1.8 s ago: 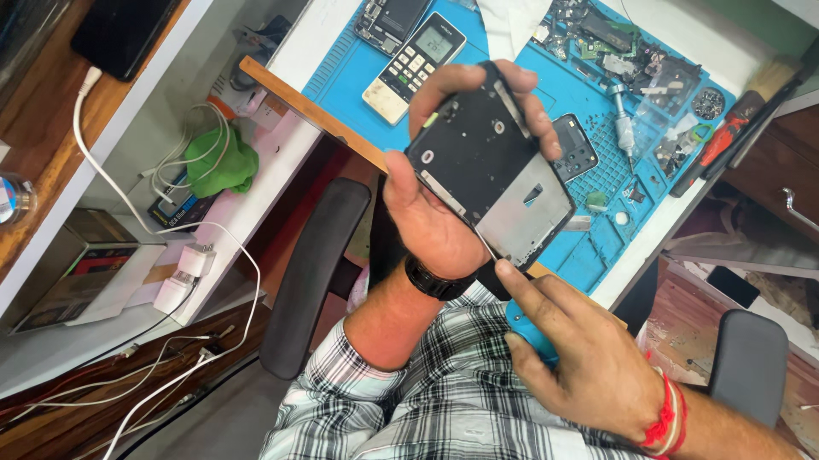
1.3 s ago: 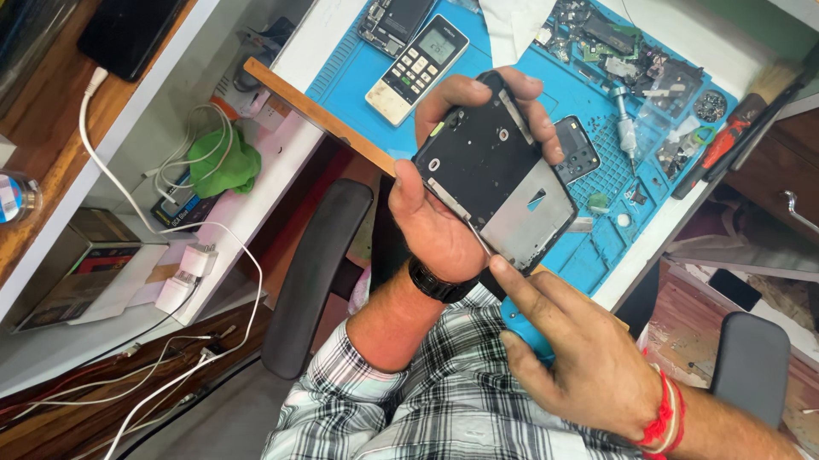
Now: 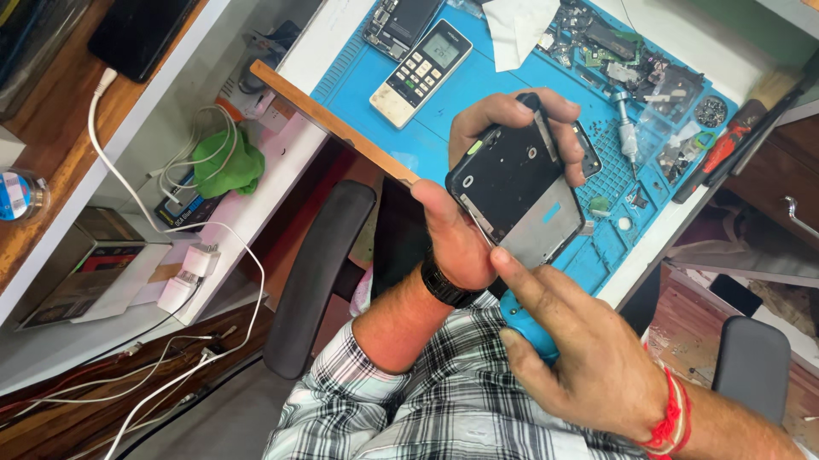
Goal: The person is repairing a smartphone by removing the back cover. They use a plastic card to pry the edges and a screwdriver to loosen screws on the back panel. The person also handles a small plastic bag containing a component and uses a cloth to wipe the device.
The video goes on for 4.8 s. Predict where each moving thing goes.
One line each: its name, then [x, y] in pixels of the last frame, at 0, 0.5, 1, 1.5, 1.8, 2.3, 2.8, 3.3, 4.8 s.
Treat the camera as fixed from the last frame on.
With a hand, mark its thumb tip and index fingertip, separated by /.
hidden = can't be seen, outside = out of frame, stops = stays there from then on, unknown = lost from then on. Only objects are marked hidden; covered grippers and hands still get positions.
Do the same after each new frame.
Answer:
black and silver phone frame: [518, 188] [516, 190] [518, 190] [520, 181] [517, 162] [543, 106] [545, 91] [545, 91] [553, 89]
blue electric rotary tool: [527, 321] [524, 322] [524, 321] [551, 336] [579, 351] [554, 359] [561, 324] [566, 336] [554, 334]
left hand: [410, 192]/[516, 148] [409, 201]/[516, 148] [415, 206]/[518, 150] [473, 248]/[515, 108] [506, 289]/[509, 140] [561, 243]/[469, 155] [556, 214]/[457, 123] [565, 216]/[464, 137] [571, 203]/[483, 165]
right hand: [509, 342]/[505, 246] [507, 342]/[502, 247] [505, 342]/[502, 246] [538, 361]/[525, 263] [567, 376]/[538, 276] [540, 378]/[518, 295] [544, 342]/[531, 255] [537, 349]/[528, 269] [533, 350]/[533, 255]

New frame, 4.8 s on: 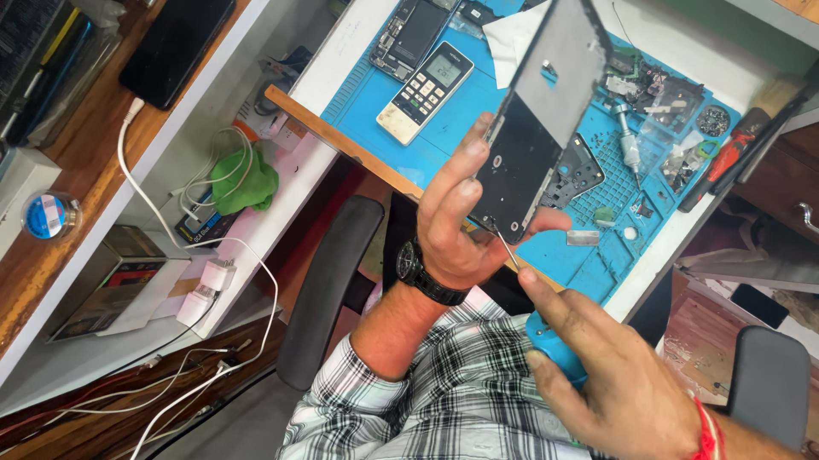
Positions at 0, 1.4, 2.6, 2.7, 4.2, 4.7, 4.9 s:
black and silver phone frame: [543, 112] [532, 124] [515, 121] [515, 121] [514, 123] [520, 128] [533, 139]
blue electric rotary tool: [554, 345] [542, 347] [541, 341] [541, 341] [538, 338] [593, 300] [604, 256]
left hand: [566, 218]/[477, 184] [573, 217]/[477, 192] [570, 209]/[460, 177] [570, 209]/[460, 175] [571, 206]/[460, 175] [571, 210]/[475, 178] [574, 217]/[501, 194]
right hand: [534, 361]/[531, 268] [524, 361]/[520, 273] [522, 356]/[522, 265] [522, 356]/[522, 265] [519, 354]/[516, 262] [560, 314]/[550, 276] [554, 268]/[553, 245]

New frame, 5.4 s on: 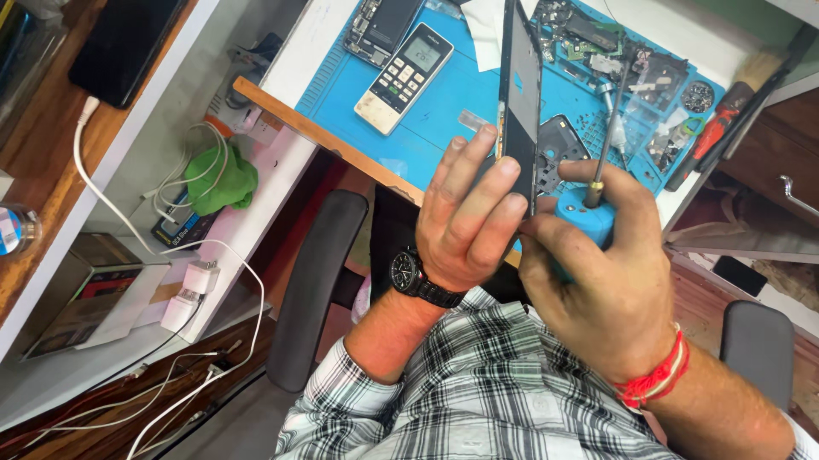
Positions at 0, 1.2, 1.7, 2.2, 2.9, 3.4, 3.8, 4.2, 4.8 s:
black and silver phone frame: [521, 115] [518, 130] [512, 182] [481, 233] [484, 233] [484, 240] [487, 245] [492, 250] [495, 256]
blue electric rotary tool: [581, 227] [591, 223] [589, 365] [594, 314] [566, 324] [567, 320] [570, 313] [574, 308] [583, 299]
left hand: [524, 198]/[516, 194] [538, 200]/[494, 185] [476, 212]/[457, 106] [416, 163]/[507, 134] [428, 181]/[492, 127] [420, 173]/[493, 130] [424, 177]/[502, 139] [427, 177]/[508, 143] [434, 185]/[517, 148]
right hand: [534, 239]/[534, 218] [553, 246]/[553, 236] [582, 388]/[560, 319] [584, 328]/[581, 247] [553, 333]/[546, 252] [553, 330]/[546, 250] [556, 326]/[550, 242] [557, 321]/[551, 234] [568, 313]/[562, 226]

